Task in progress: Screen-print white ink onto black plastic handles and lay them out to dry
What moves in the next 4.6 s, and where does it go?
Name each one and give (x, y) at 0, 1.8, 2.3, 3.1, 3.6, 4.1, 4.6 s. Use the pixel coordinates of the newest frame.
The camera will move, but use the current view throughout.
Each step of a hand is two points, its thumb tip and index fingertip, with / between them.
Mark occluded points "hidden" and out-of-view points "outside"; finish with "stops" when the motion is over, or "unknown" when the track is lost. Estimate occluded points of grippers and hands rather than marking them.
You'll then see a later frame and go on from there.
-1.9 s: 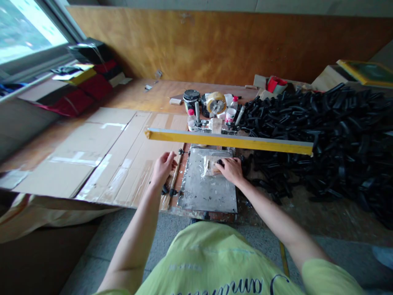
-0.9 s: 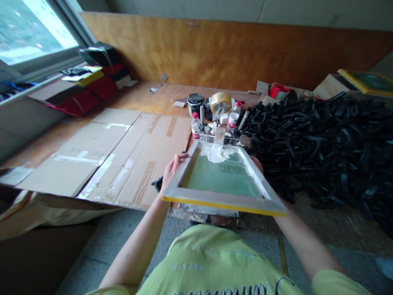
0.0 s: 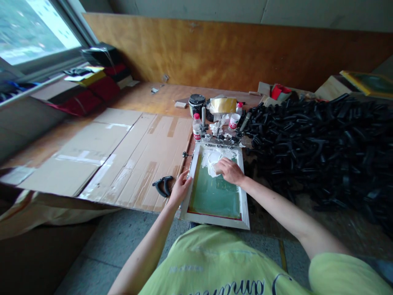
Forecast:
yellow-edged screen printing frame: (216, 185) (230, 145) (221, 175) (237, 147) (234, 146) stops
small wooden squeegee: (216, 167) (225, 134) stops
black plastic handle: hidden (229, 164) (224, 166) (216, 170) (221, 161) (242, 166) (218, 170)
left hand: (193, 178)/(191, 172) (171, 161)/(172, 165) (180, 160)/(189, 160) (181, 137)/(189, 138) (198, 163)/(200, 160) (238, 183)/(233, 174) (219, 182)/(220, 184)
right hand: (223, 169)/(219, 170) (230, 170)/(230, 168) (243, 162)/(240, 166) (216, 172)/(212, 166) (223, 163)/(219, 158) (241, 166)/(239, 161) (220, 173)/(217, 169)

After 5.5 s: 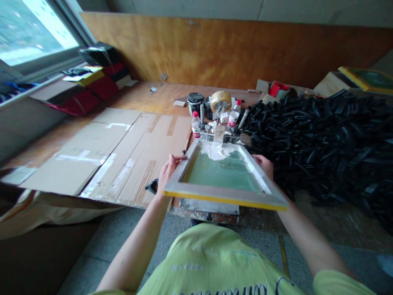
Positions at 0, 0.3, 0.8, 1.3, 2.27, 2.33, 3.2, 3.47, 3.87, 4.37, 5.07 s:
yellow-edged screen printing frame: (220, 172) (216, 181) (216, 182) (218, 180) (222, 144) (222, 144) (227, 140) (218, 175) (215, 182) (215, 183) (234, 138)
small wooden squeegee: (219, 134) (217, 144) (218, 161) (217, 136) (223, 128) (223, 128) (223, 128) (223, 128) (219, 146) (217, 162) (219, 128)
black plastic handle: hidden hidden hidden hidden hidden (251, 168) (218, 166) hidden hidden hidden (219, 165)
left hand: (176, 157)/(186, 160) (191, 180)/(187, 171) (190, 180)/(188, 173) (182, 166)/(188, 165) (150, 194)/(156, 198) (149, 195)/(153, 202) (175, 128)/(185, 133) (180, 157)/(188, 160) (191, 179)/(189, 171) (190, 178)/(189, 172) (179, 135)/(188, 135)
right hand: (249, 158)/(246, 155) (221, 148)/(219, 140) (223, 165)/(218, 166) (223, 141)/(221, 129) (253, 173)/(247, 170) (255, 174)/(248, 171) (223, 170)/(220, 167) unknown

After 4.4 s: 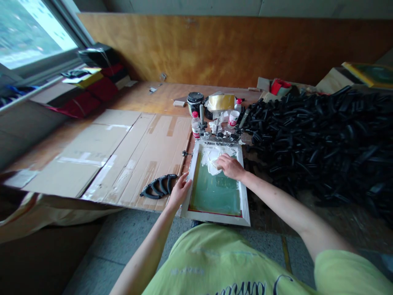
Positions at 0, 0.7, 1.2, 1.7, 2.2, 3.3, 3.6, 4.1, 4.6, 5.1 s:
yellow-edged screen printing frame: (217, 184) (235, 139) (235, 147) (235, 147) (235, 147) (235, 147) (235, 147) (235, 147) (235, 147) (221, 176)
small wooden squeegee: (218, 164) (220, 129) stops
nested bunch of black plastic handles: (160, 187) (160, 187) (160, 187) (160, 187) (152, 189) (137, 125) (149, 113) (153, 117) stops
black plastic handle: hidden (220, 167) (187, 187) hidden hidden hidden hidden hidden hidden hidden
black plastic handle: hidden hidden hidden (252, 163) (215, 166) hidden hidden (215, 166) (214, 170) hidden
left hand: (191, 180)/(190, 174) (178, 138)/(188, 137) (184, 186)/(190, 189) unknown
right hand: (222, 166)/(219, 168) (245, 150)/(244, 149) (227, 174)/(223, 173) (250, 167)/(249, 160) (217, 173)/(210, 170) (154, 169)/(150, 161) (159, 177)/(152, 166) (149, 171)/(150, 166) (209, 176)/(207, 168) (251, 154)/(248, 150)

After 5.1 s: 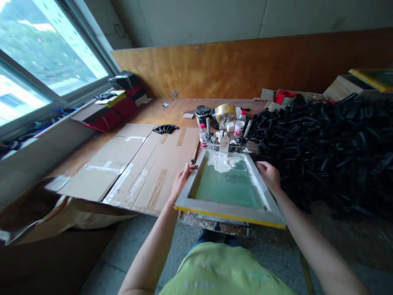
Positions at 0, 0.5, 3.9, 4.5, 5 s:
yellow-edged screen printing frame: (227, 184) (226, 192) (228, 184) (224, 191) (224, 192)
small wooden squeegee: (224, 145) (225, 157) (226, 146) (223, 175) (222, 165)
left hand: (191, 166)/(198, 167) (199, 184)/(199, 179) (192, 163)/(197, 168) (199, 182)/(198, 177) (199, 181)/(197, 176)
right hand: (255, 162)/(252, 158) (224, 160)/(225, 159) (255, 163)/(249, 163) (229, 176)/(225, 177) (222, 170)/(219, 165)

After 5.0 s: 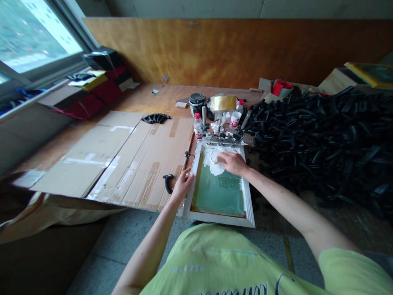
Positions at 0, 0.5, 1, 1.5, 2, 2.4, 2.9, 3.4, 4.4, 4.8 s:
yellow-edged screen printing frame: (220, 185) (237, 149) (229, 146) (229, 146) (224, 174) (219, 183) (219, 185) (225, 173) (229, 142) (229, 142)
small wooden squeegee: (220, 159) (223, 132) (223, 132) (223, 132) (223, 132) (220, 152) (219, 168) (224, 133) stops
black plastic handle: hidden (223, 168) (177, 187) (166, 190) stops
black plastic handle: hidden hidden hidden (232, 167) hidden hidden hidden hidden (152, 195) (154, 192)
black plastic handle: hidden hidden hidden hidden hidden hidden hidden hidden (248, 189) (248, 170)
left hand: (194, 175)/(192, 169) (183, 140)/(192, 141) (174, 181)/(179, 190) (173, 163)/(174, 170) (183, 157)/(191, 157) (195, 178)/(193, 171) (194, 177)/(193, 172) (183, 154)/(192, 155) (156, 195)/(159, 203) (172, 167)/(173, 173)
right hand: (219, 164)/(215, 158) (238, 161)/(237, 157) (245, 170)/(241, 169) (235, 169)/(232, 166) (249, 153)/(244, 152) (221, 156)/(218, 154) (224, 169)/(220, 170) (243, 134)/(243, 127) (255, 192)/(248, 188) (253, 175)/(247, 171)

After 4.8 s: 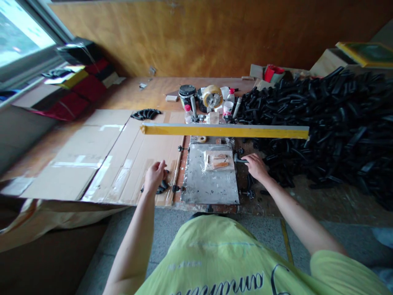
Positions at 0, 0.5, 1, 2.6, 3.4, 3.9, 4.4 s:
yellow-edged screen printing frame: (222, 130) (221, 131) (217, 167) (232, 129) (233, 131) (233, 131) (221, 166)
black plastic handle: (242, 160) (215, 159) hidden (217, 160) (143, 195) (138, 192) (138, 192)
black plastic handle: hidden hidden hidden hidden (253, 174) (215, 158) hidden
left hand: (165, 162)/(167, 168) (167, 123)/(176, 138) (175, 150)/(185, 154) (169, 131)/(182, 131) (143, 194)/(153, 198) (158, 161)/(161, 166) (171, 152)/(183, 153)
right hand: (247, 163)/(241, 160) (222, 161)/(217, 159) (245, 146)/(239, 142) (232, 151)/(233, 146) (261, 175)/(255, 174) (218, 161)/(214, 159) (237, 147)/(232, 144)

